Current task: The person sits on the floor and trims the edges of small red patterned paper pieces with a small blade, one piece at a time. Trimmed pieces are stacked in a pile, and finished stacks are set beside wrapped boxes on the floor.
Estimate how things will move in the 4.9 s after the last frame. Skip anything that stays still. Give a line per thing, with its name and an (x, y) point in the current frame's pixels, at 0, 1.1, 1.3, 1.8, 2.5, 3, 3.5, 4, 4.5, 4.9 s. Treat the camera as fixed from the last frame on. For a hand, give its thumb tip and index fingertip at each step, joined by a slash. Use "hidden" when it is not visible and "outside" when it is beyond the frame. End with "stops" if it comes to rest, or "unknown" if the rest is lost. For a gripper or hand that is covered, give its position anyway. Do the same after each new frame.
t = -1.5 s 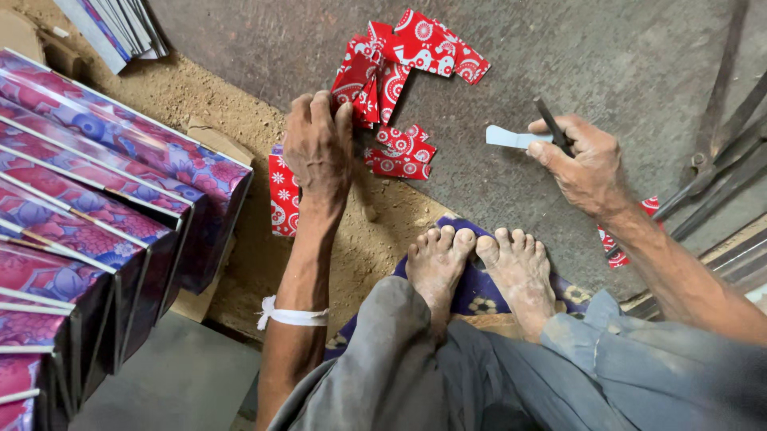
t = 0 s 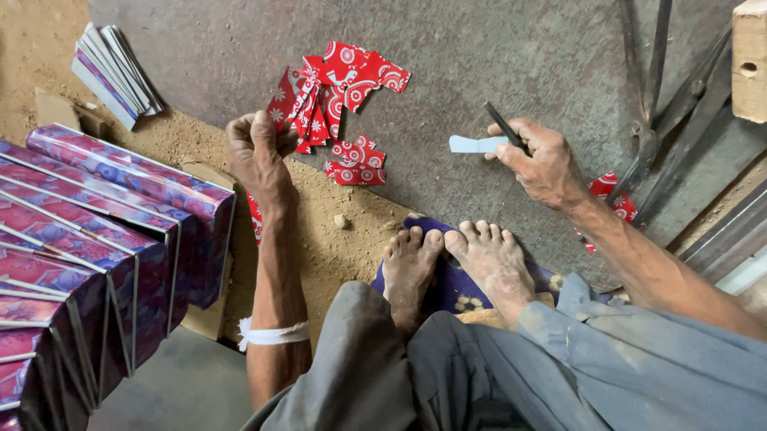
dark metal scribing blade: (506, 128) (473, 127) (470, 115) (463, 111) (467, 105) (467, 105) (463, 111) (458, 113) (454, 116) (533, 133)
pale blue-grey template strip: (477, 145) (446, 139) (445, 131) (442, 125) (447, 121) stops
red patterned paper piece: (283, 101) (443, 129) (442, 122) (439, 117) stops
left hand: (265, 114)/(271, 122) (420, 149)/(424, 123) (419, 143)/(423, 123) (430, 145)/(423, 122) (432, 139)/(429, 121) (433, 139)/(431, 125) (428, 139)/(425, 133) (426, 140)/(425, 130) (448, 161)/(451, 125) (455, 155)/(453, 121)
right hand: (498, 150)/(494, 132) (472, 147)/(472, 118) (470, 132)/(471, 107) (466, 124)/(468, 106) (469, 123)/(469, 101) (470, 124)/(471, 103) (466, 126)/(469, 109) (466, 125)/(468, 108) (467, 125)/(468, 106) (510, 134)/(517, 126)

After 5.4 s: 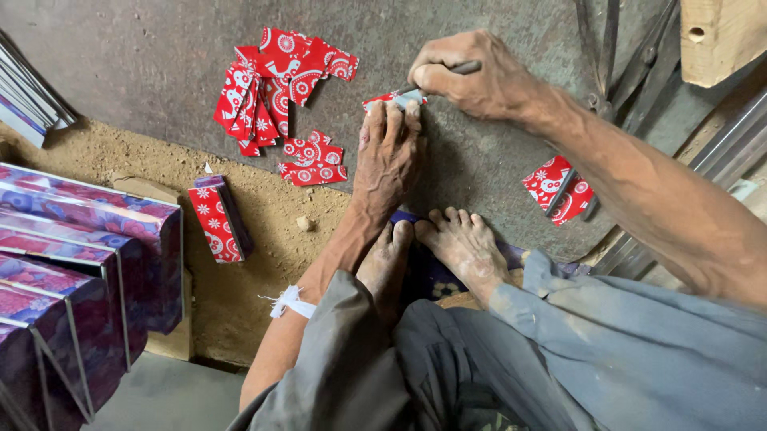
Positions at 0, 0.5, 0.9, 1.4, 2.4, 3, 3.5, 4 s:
dark metal scribing blade: (441, 75) (438, 75) (473, 92) (478, 132) (366, 94) (365, 100) (358, 101) (375, 71)
pale blue-grey template strip: (399, 101) (398, 107) (399, 105) (400, 101) hidden hidden hidden (384, 117)
red patterned paper piece: (389, 98) (388, 102) (393, 100) (394, 98) hidden hidden hidden (377, 119)
left hand: (416, 141)/(408, 103) (417, 146)/(408, 108) (417, 143)/(407, 105) (416, 141)/(408, 103) (433, 157)/(429, 126) (431, 164)/(428, 137) (431, 164)/(428, 135) (430, 156)/(425, 131)
right hand: (424, 73)/(421, 78) (421, 83)/(415, 86) (452, 84)/(441, 88) (456, 111)/(448, 104) (371, 119)/(370, 111) (375, 120)/(372, 113) (369, 119)/(366, 112) (389, 107)/(377, 95)

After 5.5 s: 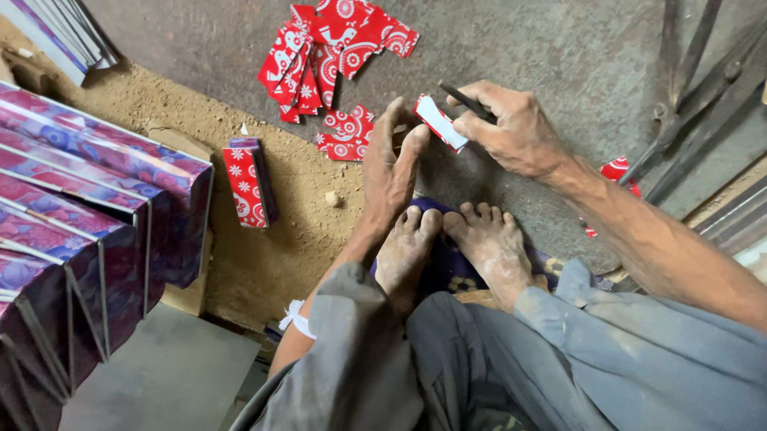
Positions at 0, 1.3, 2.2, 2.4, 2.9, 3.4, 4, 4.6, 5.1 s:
dark metal scribing blade: (467, 103) (433, 138) (479, 115) (481, 117) (499, 102) (477, 99) (471, 86) stops
pale blue-grey template strip: (441, 125) (408, 143) (452, 116) (452, 117) (457, 110) (444, 106) (446, 95) stops
red patterned paper piece: (439, 127) (364, 146) (356, 142) stops
red patterned paper piece: (282, 55) (282, 55) (281, 51) (277, 53) (430, 96) (441, 94) (444, 84) stops
left hand: (421, 131)/(399, 101) (351, 150)/(356, 152) (280, 83)/(257, 67) (277, 85)/(266, 85) (400, 109)/(399, 91) (415, 105)/(416, 89) (425, 103)/(422, 87) (426, 113)/(422, 106) (427, 115)/(424, 107)
right hand: (460, 124)/(457, 103) (425, 156)/(433, 150) (472, 133)/(475, 124) (472, 133)/(475, 122) (489, 118)/(483, 100) (472, 121)/(473, 78) (474, 100)/(474, 78) stops

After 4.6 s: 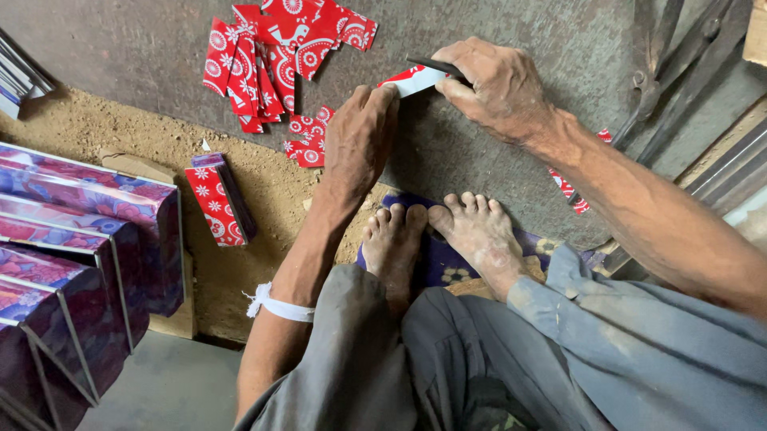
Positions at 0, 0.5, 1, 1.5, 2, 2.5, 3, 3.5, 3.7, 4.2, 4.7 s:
dark metal scribing blade: (440, 69) (441, 72) (430, 75) (521, 61) (485, 33) (453, 42) (498, 49) (507, 106) (495, 131) (503, 12) (387, 57)
left hand: (394, 105)/(389, 97) (395, 107)/(391, 98) (418, 123)/(419, 81) (430, 119)/(423, 80) (437, 121)/(426, 79) (436, 127)/(428, 86) (438, 125)/(428, 84) (439, 121)/(427, 79) (437, 120)/(427, 79) (441, 116)/(431, 75) (446, 128)/(440, 103)
right hand: (440, 84)/(440, 57) (444, 83)/(439, 61) (442, 84)/(438, 64) (494, 74)/(501, 66) (445, 47)/(441, 49) (428, 54)/(426, 58) (470, 52)/(466, 60) (471, 83)/(468, 80) (465, 103)/(459, 93) (455, 42)/(454, 22) (385, 86)/(383, 76)

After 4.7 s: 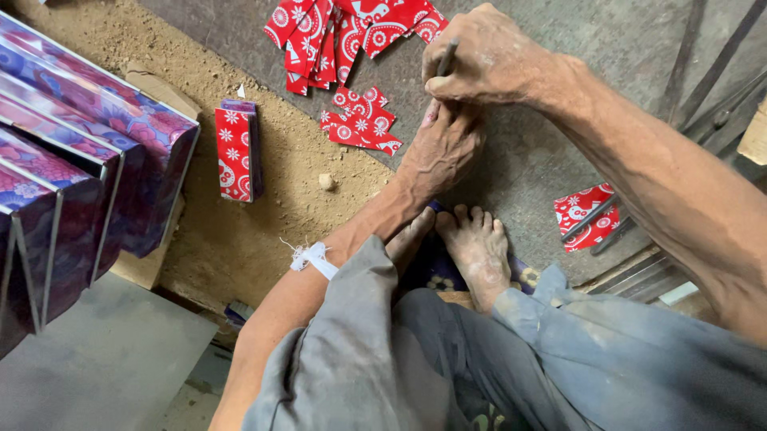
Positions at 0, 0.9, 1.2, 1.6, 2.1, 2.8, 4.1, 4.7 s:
dark metal scribing blade: (445, 62) (464, 43) (490, 54) (501, 57) (464, 84) (462, 119) (493, 125) (516, 115)
pale blue-grey template strip: (453, 84) (442, 87) (446, 87) (450, 81) (454, 89) (431, 126) (462, 122) (473, 116)
red patterned paper piece: (462, 82) (437, 83) (449, 79) (459, 84) (465, 92) (439, 138) (382, 142) (382, 142)
red patterned paper piece: (308, 36) (308, 36) (308, 36) (308, 36) (308, 36) (308, 36) (295, 14) (430, 77)
left hand: (470, 145)/(470, 121) (465, 139)/(470, 104) (466, 138)/(470, 101) (466, 132)/(470, 99) (455, 183)/(462, 159) (417, 133)/(426, 139) (279, 24)/outside (391, 94)/(396, 85)
right hand: (435, 88)/(434, 79) (451, 81)/(451, 67) (462, 74)/(466, 70) (475, 73)/(480, 64) (466, 108)/(482, 81) (449, 145)/(448, 130) (483, 138)/(484, 127) (500, 132)/(499, 116)

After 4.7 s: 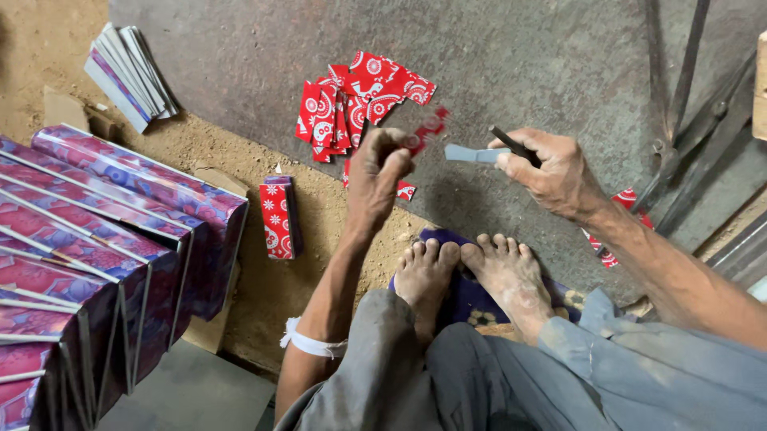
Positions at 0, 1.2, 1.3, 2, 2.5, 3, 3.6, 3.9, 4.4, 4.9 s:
dark metal scribing blade: (514, 146) (495, 131) (495, 132) (492, 134) (496, 131) (494, 132) (481, 142) stops
red patterned paper piece: (425, 129) (470, 133) (469, 134) (466, 137) (465, 137) (466, 136) (460, 139) stops
left hand: (398, 149)/(402, 142) (454, 157)/(452, 142) (454, 155)/(452, 142) (451, 157)/(449, 145) (452, 157)/(448, 144) (452, 157)/(449, 147) (451, 161)/(448, 154) stops
right hand: (503, 163)/(499, 150) (491, 150)/(491, 127) (492, 150)/(492, 127) (489, 152)/(491, 127) (491, 151)/(496, 129) (493, 151)/(494, 127) stops

